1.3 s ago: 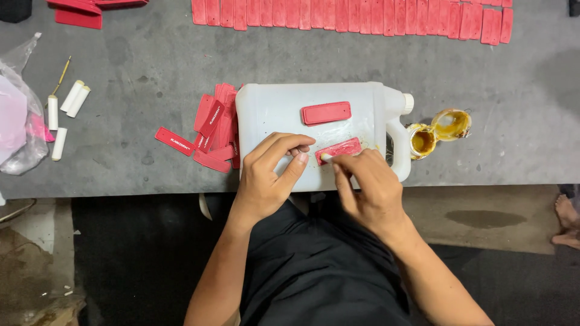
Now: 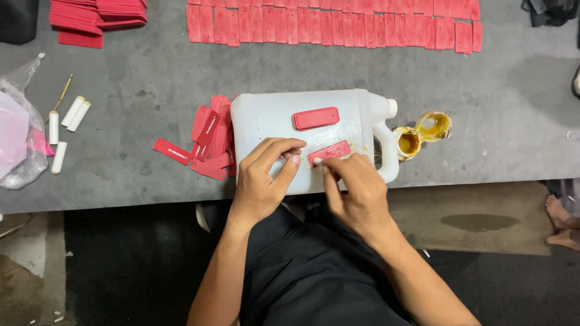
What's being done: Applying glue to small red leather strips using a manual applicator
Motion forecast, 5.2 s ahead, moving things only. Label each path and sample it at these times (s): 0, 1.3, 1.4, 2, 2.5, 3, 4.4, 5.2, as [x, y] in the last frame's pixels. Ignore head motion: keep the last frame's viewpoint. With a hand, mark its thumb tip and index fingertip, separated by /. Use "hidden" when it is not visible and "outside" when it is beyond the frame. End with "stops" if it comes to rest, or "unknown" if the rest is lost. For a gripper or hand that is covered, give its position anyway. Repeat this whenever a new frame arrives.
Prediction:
white glue applicator stick: [323, 163] [409, 164] [411, 168] [450, 169] [477, 141] [515, 31] outside outside
red leather strip: [330, 152] [333, 156] [333, 157] [402, 130] [458, 66] outside outside outside
left hand: [296, 153]/[303, 145] [320, 170]/[315, 158] [322, 171]/[318, 159] [386, 134]/[394, 118] [446, 58]/[456, 44] outside outside outside
right hand: [327, 165]/[323, 164] [421, 165]/[416, 165] [422, 169]/[417, 169] [460, 172]/[456, 169] [485, 144]/[486, 139] [523, 35]/[519, 32] outside outside

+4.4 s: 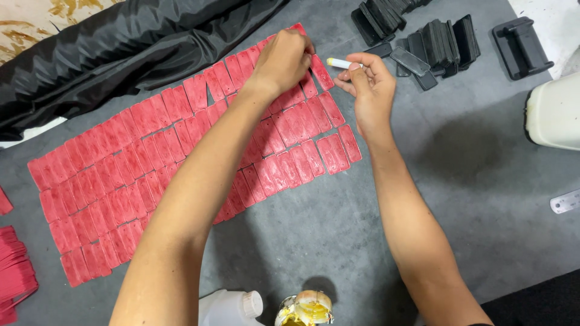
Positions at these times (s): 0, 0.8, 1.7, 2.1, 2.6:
white glue applicator stick: [343, 63] [359, 65] [381, 255] outside outside
left hand: [301, 55]/[309, 56] [280, 37]/[267, 49] outside outside outside
right hand: [353, 65]/[348, 60] [371, 67]/[366, 61] [392, 262]/[390, 254] outside outside/[298, 323]

